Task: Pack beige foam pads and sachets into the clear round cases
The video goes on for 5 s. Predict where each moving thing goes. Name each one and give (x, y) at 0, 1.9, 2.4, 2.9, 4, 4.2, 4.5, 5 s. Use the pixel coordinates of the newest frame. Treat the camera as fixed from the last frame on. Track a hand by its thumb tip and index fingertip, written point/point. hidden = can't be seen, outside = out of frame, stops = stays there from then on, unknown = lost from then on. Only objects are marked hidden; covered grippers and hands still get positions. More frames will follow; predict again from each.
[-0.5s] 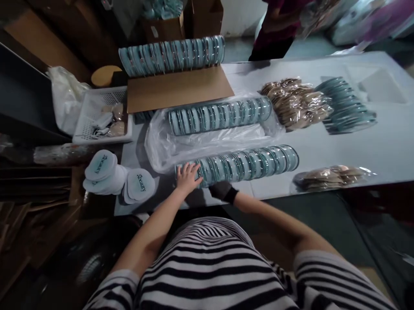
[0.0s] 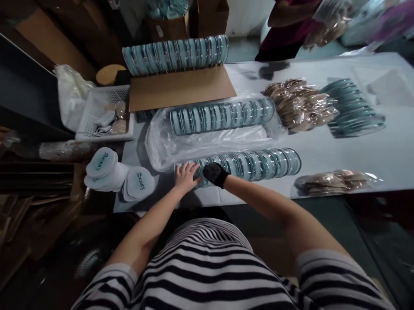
row of clear round cases with teal rims: (238, 168) (235, 169) (245, 174) (227, 174) (235, 172) (232, 172) stops
left hand: (200, 178)/(199, 165) (225, 178)/(224, 160) (230, 184)/(241, 171) (228, 179)/(226, 164) (240, 176)/(238, 162) (249, 175)/(245, 159) stops

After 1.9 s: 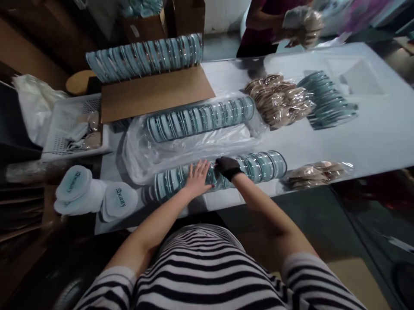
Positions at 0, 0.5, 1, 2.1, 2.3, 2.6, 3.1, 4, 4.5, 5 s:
row of clear round cases with teal rims: (219, 176) (237, 184) (214, 183) (226, 179) (222, 179) (220, 180) (222, 181) (218, 182) stops
left hand: (209, 186)/(207, 168) (214, 193)/(223, 178) (213, 186)/(210, 171) (224, 181)/(221, 167) (233, 180)/(228, 164) (234, 179)/(231, 165) (233, 178)/(230, 164) (242, 179)/(238, 163) (242, 180)/(237, 164) (251, 178)/(248, 162)

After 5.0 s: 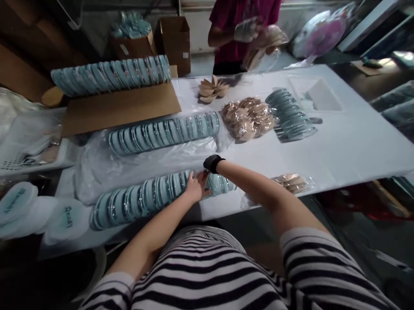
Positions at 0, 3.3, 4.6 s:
row of clear round cases with teal rims: (163, 197) (153, 198) (153, 198)
stack of white oval beauty cards: (14, 202) (22, 227) (243, 206)

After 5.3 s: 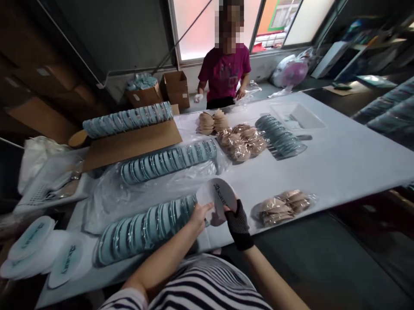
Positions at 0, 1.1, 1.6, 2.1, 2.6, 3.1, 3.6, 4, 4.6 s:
stack of white oval beauty cards: (217, 201) (228, 180) (225, 182) (209, 180) (212, 182) (213, 186) (201, 184) stops
white oval beauty card: hidden hidden hidden hidden hidden (218, 183) (214, 224) hidden hidden
left hand: (216, 203)/(212, 196) (225, 184)/(222, 179) (226, 186)/(222, 180) (208, 184)/(206, 179) (210, 185)/(206, 180) (213, 189)/(209, 183) (198, 187)/(195, 183) (200, 188)/(196, 183) (202, 188)/(199, 184)
right hand: (229, 203)/(229, 197) (234, 216)/(230, 213) (239, 185)/(241, 176) (230, 227)/(231, 226) (222, 218)/(220, 217) (227, 188)/(231, 179) (220, 232)/(221, 232) (211, 219)/(213, 219) (204, 222)/(202, 222)

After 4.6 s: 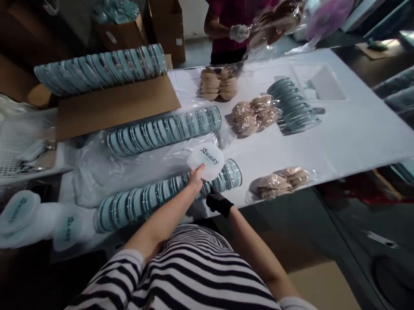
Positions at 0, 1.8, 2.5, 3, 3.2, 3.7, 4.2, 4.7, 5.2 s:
stack of white oval beauty cards: (206, 161) (191, 167) (175, 166) (177, 169) (178, 169) (176, 170) (166, 172) stops
white oval beauty card: hidden (197, 164) (191, 202) hidden hidden hidden hidden hidden hidden
white oval beauty card: hidden hidden hidden hidden hidden (180, 167) (181, 216) hidden hidden
left hand: (205, 164)/(201, 159) (189, 169)/(186, 164) (171, 168)/(170, 164) (174, 171)/(172, 166) (175, 171)/(173, 166) (174, 174)/(173, 170) (161, 173)/(161, 169) (164, 174)/(163, 169) (164, 178)/(162, 173)
right hand: (205, 197)/(203, 196) (210, 174)/(211, 169) (195, 211)/(197, 207) (188, 199)/(189, 200) (187, 201)/(185, 199) (188, 176)/(195, 165) (185, 218)/(189, 216) (177, 203)/(178, 203) (181, 178)/(186, 169)

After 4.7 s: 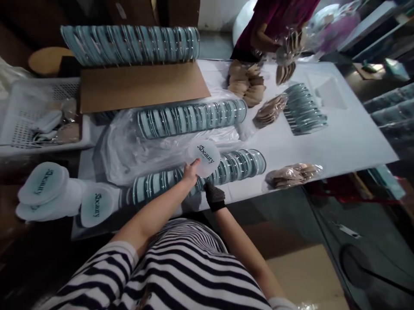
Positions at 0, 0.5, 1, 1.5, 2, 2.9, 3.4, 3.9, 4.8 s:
stack of white oval beauty cards: (203, 158) (201, 159) (196, 166) (193, 167) (191, 158) (187, 155) (190, 157) (183, 158) (170, 161)
white oval beauty card: hidden (206, 155) (203, 163) (222, 171) (197, 195) hidden hidden hidden hidden
left hand: (199, 159)/(196, 154) (200, 162)/(197, 158) (196, 168)/(192, 163) (194, 167)/(192, 164) (189, 157)/(188, 155) (184, 156)/(184, 154) (187, 157)/(185, 153) unknown
right hand: (206, 187)/(205, 188) (219, 163)/(221, 155) (210, 171)/(214, 157) (232, 178)/(225, 178) (204, 203)/(203, 203) (185, 193)/(186, 188) (198, 178)/(201, 177) (200, 179)/(202, 176) (185, 191)/(188, 191)

